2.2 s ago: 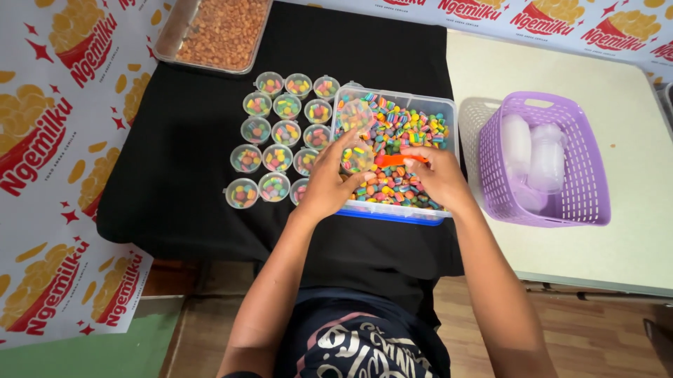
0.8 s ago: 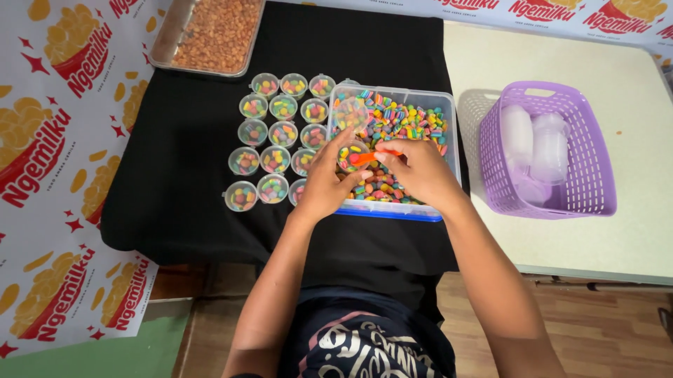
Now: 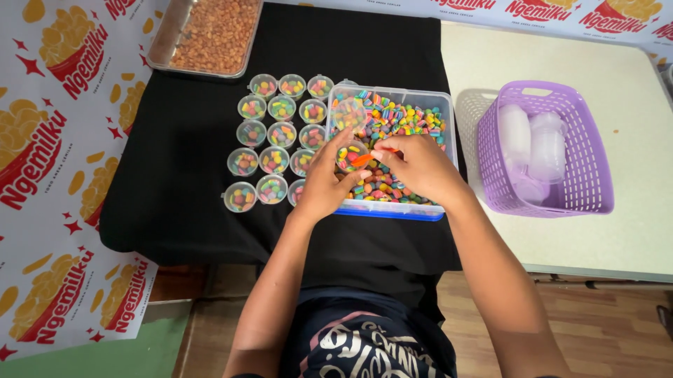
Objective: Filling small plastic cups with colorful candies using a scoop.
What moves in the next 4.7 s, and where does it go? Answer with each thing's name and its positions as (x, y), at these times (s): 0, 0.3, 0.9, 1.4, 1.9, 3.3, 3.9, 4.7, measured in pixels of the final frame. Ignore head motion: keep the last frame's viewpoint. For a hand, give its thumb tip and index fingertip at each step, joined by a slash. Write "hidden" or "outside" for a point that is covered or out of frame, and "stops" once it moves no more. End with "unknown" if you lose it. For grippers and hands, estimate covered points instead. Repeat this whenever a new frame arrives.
orange plastic scoop: (369, 158) (370, 157) (382, 152) (402, 149) (386, 146) (384, 143) (384, 142) (398, 150)
right hand: (383, 155)/(374, 149) (383, 154)/(375, 149) (394, 155)/(385, 143) (409, 155)/(406, 139) (390, 149)/(383, 137) (392, 144)/(388, 135) (393, 145)/(389, 136) (410, 155)/(404, 139)

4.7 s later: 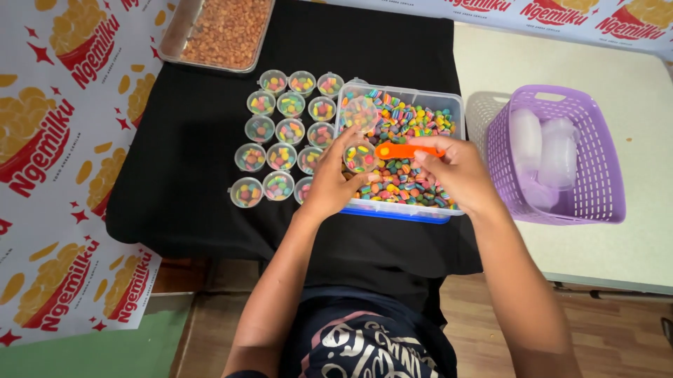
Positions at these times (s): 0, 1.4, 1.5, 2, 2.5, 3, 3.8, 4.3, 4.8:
orange plastic scoop: (407, 151) (403, 146) (414, 145) (423, 172) (413, 173) (418, 173) (393, 165) (370, 162) (372, 158)
right hand: (420, 157)/(413, 141) (409, 159)/(405, 136) (416, 156)/(417, 135) (426, 177)/(429, 169) (422, 184)/(421, 177) (424, 184)/(423, 174) (407, 178)/(400, 165) (384, 161)/(373, 158) (387, 157)/(382, 156)

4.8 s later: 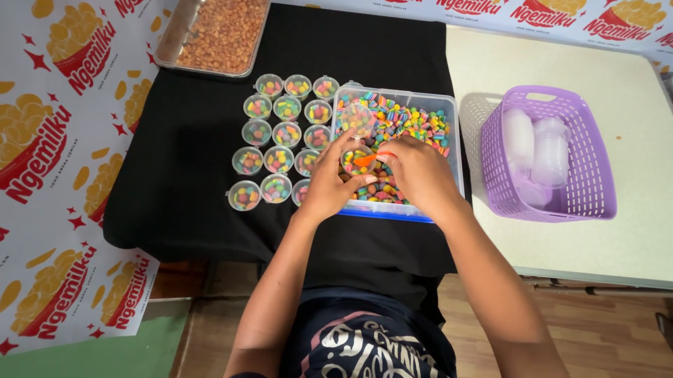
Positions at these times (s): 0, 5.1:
orange plastic scoop: (369, 159) (437, 181)
right hand: (384, 157)/(379, 156) (444, 189)/(445, 176)

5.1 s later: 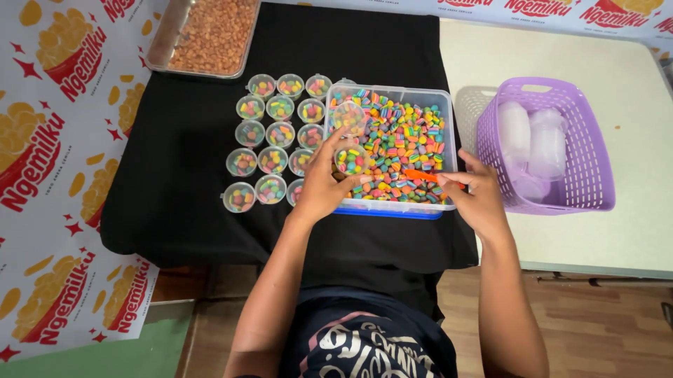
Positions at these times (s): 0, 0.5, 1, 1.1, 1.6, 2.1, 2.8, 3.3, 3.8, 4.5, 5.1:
orange plastic scoop: (429, 177) (444, 183) stops
small clear plastic cup with hinged lid: hidden (350, 159) (364, 170) (371, 174) (376, 176) (368, 166) (370, 174) (371, 177) stops
right hand: (440, 185)/(441, 172) (439, 179)/(454, 154) (398, 165)/(419, 129) (398, 158)/(416, 123) (381, 212)/(391, 139) (368, 175)/(365, 150) (373, 182)/(361, 160) (375, 182)/(378, 176) (382, 176)/(378, 169) (376, 181)/(377, 149) (377, 180)/(375, 167)

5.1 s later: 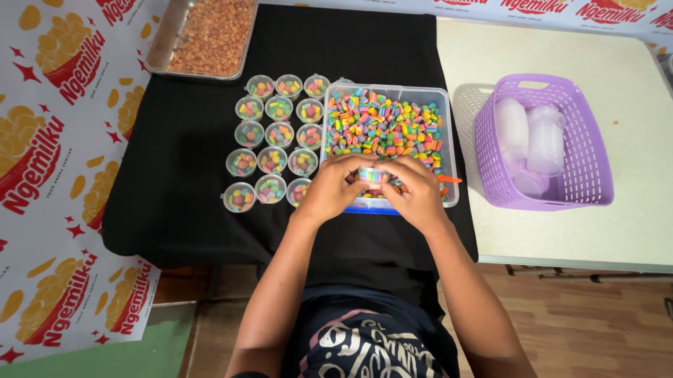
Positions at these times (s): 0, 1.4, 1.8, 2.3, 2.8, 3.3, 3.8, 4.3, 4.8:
left hand: (374, 184)/(379, 164) (374, 183)/(379, 155) (370, 175)/(372, 152) (376, 175)/(372, 154) (372, 180)/(370, 161) (375, 173)/(370, 151) (379, 180)/(382, 157) (374, 175)/(375, 153) (374, 177)/(377, 158)
right hand: (378, 178)/(375, 165) (382, 177)/(376, 166) (376, 175)/(386, 147) (379, 173)/(383, 160) (379, 181)/(383, 163) (376, 181)/(386, 155) (379, 178)/(386, 153) (380, 177)/(385, 158) (381, 180)/(384, 163)

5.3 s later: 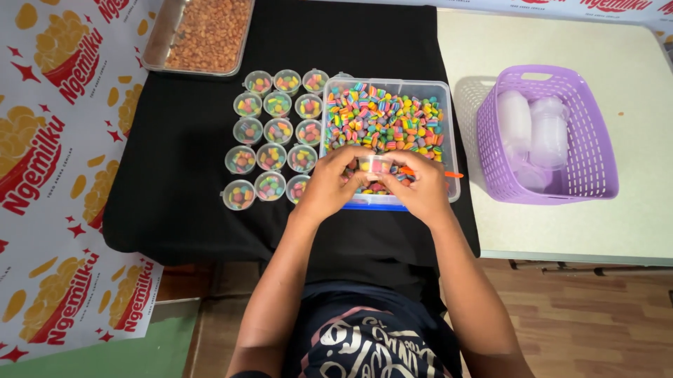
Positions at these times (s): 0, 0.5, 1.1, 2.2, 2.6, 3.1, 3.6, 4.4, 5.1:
small clear plastic cup with hinged lid: (374, 165) (369, 159) (400, 136) (373, 76) stops
left hand: (375, 174)/(374, 150) (374, 170)/(372, 148) (379, 180)/(368, 122) (384, 157)/(377, 131) (387, 162)/(375, 134) (390, 168)/(377, 133) (387, 172)/(373, 138) (388, 174)/(372, 139) (390, 190)/(376, 138)
right hand: (378, 174)/(383, 157) (395, 165)/(392, 140) (408, 128)/(405, 115) (383, 67)/(379, 70) (403, 52)/(401, 55) (538, 82)/(538, 76) (521, 165)/(531, 159) (534, 168)/(520, 176) (495, 166)/(489, 166)

